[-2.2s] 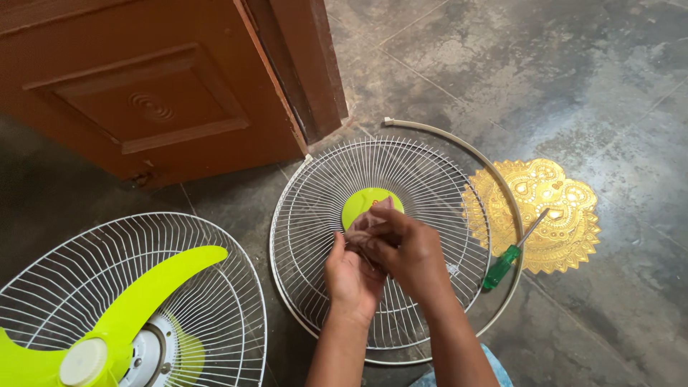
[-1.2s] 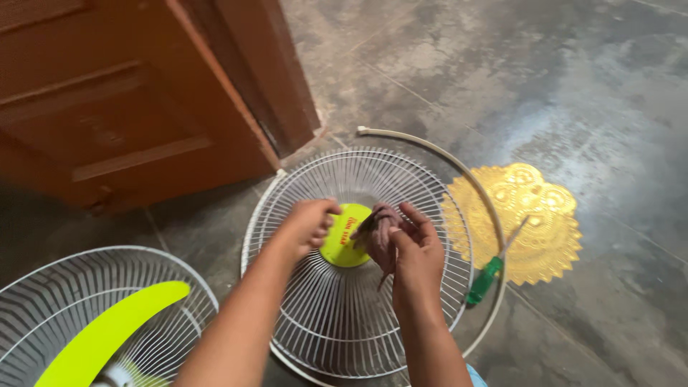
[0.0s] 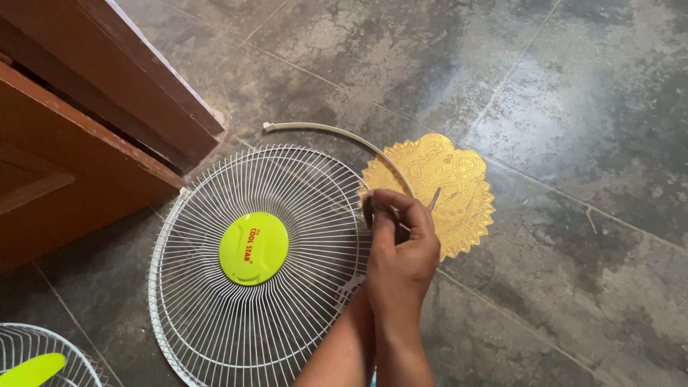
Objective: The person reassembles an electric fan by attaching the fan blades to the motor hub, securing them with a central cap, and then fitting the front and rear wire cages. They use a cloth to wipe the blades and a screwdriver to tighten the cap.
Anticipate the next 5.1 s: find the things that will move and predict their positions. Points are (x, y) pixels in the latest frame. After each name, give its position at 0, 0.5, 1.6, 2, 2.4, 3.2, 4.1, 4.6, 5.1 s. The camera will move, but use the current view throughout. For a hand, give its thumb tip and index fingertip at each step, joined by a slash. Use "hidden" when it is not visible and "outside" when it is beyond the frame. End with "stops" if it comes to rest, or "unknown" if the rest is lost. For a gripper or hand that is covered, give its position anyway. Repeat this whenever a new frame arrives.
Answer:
brownish-purple cloth: (376, 213) (325, 215) (392, 232) (390, 227) (400, 197) (410, 213) stops
white front wire fan cage with green badge: (256, 256) (256, 256) (280, 258) (270, 259) (266, 263) (272, 257) (205, 287) hidden hidden
left hand: (382, 206)/(388, 196) (313, 213)/(330, 201) (173, 260)/(154, 292) (227, 226)/(220, 233) (249, 291)/(225, 266) (169, 269)/(165, 298) (25, 285)/(23, 296) unknown
right hand: (383, 209)/(377, 195) (359, 217)/(354, 205) (291, 284)/(339, 237) (294, 275)/(344, 231) (350, 225)/(401, 190) (305, 296)/(347, 228) (304, 268)/(333, 237) unknown

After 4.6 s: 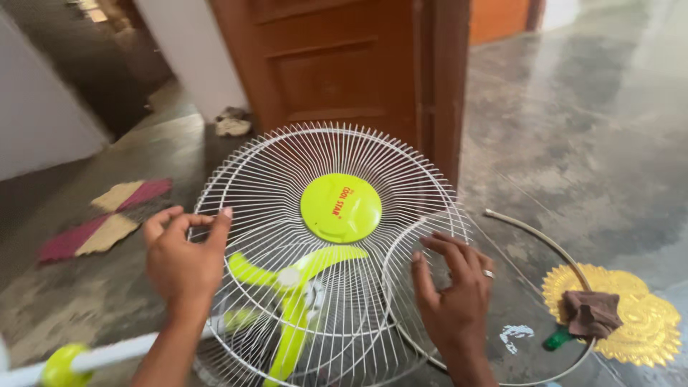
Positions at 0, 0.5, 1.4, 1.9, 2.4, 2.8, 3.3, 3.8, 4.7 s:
white front wire fan cage with green badge: (339, 231) (219, 257) (266, 266) (276, 267) (275, 269) (271, 271) (293, 273) stops
left hand: (227, 215)/(208, 229) (56, 272)/(52, 288) (156, 262)/(164, 272) (190, 276)/(190, 280) (193, 273)/(197, 279) (193, 278)/(184, 283) (181, 284)/(189, 288) (191, 290)/(195, 296) (193, 289)/(190, 295)
right hand: (418, 258)/(428, 243) (328, 276)/(334, 259) (355, 263)/(358, 260) (340, 269)/(343, 268) (339, 272)/(342, 268) (337, 290)/(334, 277) (377, 279)/(393, 261) (375, 286)/(390, 272) (371, 285)/(385, 262)

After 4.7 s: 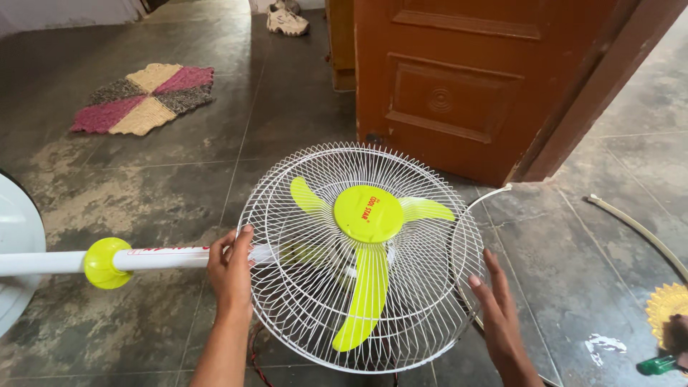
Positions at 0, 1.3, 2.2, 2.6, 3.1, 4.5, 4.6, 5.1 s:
left hand: (247, 230)/(239, 233) (260, 238)/(250, 229) (256, 234)/(242, 232) (253, 231)/(241, 232) (251, 231)/(242, 235) (250, 234)/(241, 235) (251, 234)/(240, 234) (210, 211)/(227, 212)
right hand: (474, 278)/(488, 249) (468, 281)/(497, 247) (464, 275)/(484, 239) (463, 272)/(481, 236) (462, 270)/(477, 234) (484, 266)/(483, 245) (485, 266)/(483, 245) (513, 241)/(492, 227)

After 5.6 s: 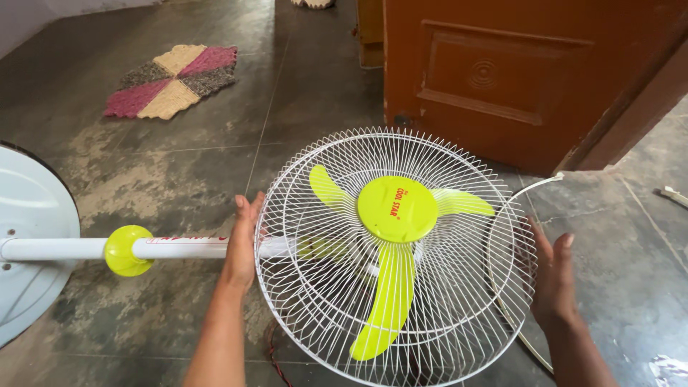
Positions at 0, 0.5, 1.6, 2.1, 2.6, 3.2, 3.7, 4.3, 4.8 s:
left hand: (238, 201)/(265, 196) (260, 205)/(265, 196) (268, 211)/(263, 196) (268, 211)/(263, 196) (265, 209)/(263, 196) (262, 208)/(260, 196) stops
right hand: (572, 235)/(525, 219) (571, 234)/(530, 221) (568, 236)/(527, 224) (561, 235)/(531, 225) (559, 233)/(526, 223) (556, 233)/(526, 225) (555, 237)/(527, 221) (549, 238)/(530, 216) (532, 242)/(525, 220)

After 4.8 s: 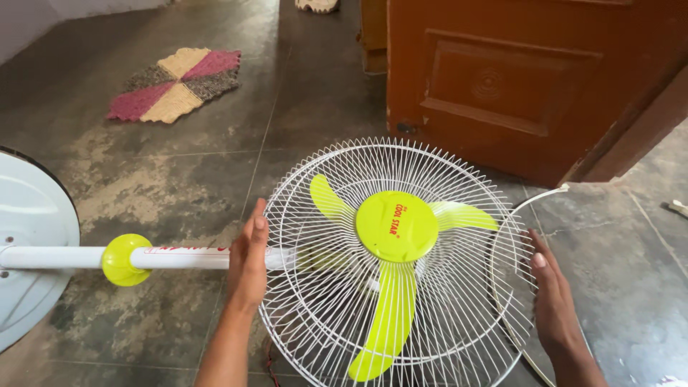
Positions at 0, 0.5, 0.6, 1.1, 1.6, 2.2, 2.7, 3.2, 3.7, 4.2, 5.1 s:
white front wire fan cage with green badge: (397, 248) (399, 247) (401, 247) (398, 248) (400, 249) (399, 247) (400, 247) (396, 251) (409, 258) (418, 283) (387, 310)
cream plastic cage rim ring: (499, 306) (499, 306) (499, 306) (499, 306) (499, 306) (499, 306) (499, 306) (499, 306) outside outside hidden
left hand: (257, 219)/(259, 202) (261, 217)/(263, 199) (265, 218)/(264, 198) (256, 216)/(262, 200) (256, 216)/(255, 199) (268, 214)/(263, 195) (265, 215)/(260, 197) (359, 249)/(325, 195) (501, 281)/(486, 225) (582, 290)/(571, 217) unknown
right hand: (539, 258)/(531, 235) (558, 255)/(536, 230) (558, 255)/(536, 229) (573, 258)/(536, 231) (602, 260)/(546, 235) (581, 258)/(534, 235) (582, 258)/(537, 235) (617, 274)/(580, 251) (522, 339)/(529, 332) outside unknown

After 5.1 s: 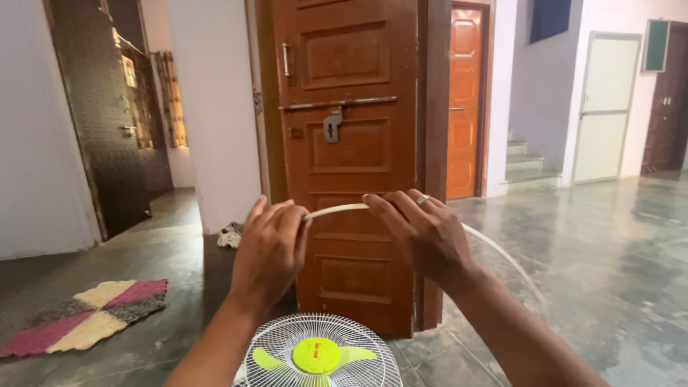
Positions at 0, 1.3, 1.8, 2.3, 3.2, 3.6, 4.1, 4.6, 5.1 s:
cream plastic cage rim ring: (457, 223) (290, 246) (311, 230) (308, 231) (314, 288) (330, 203) (362, 195) (457, 224) (558, 248)
left hand: (308, 220)/(303, 217) (161, 341)/(169, 338) (219, 325)/(226, 323) (237, 308)/(236, 301) (224, 347)/(224, 332) (220, 347)/(218, 324) (325, 350)/(325, 335) (449, 357)/(446, 349) outside
right hand: (387, 214)/(372, 195) (427, 342)/(412, 329) (371, 322)/(359, 321) outside/(319, 361) (420, 308)/(411, 316) (454, 277)/(447, 281) (477, 312)/(462, 312) (515, 361)/(503, 354) (530, 379)/outside

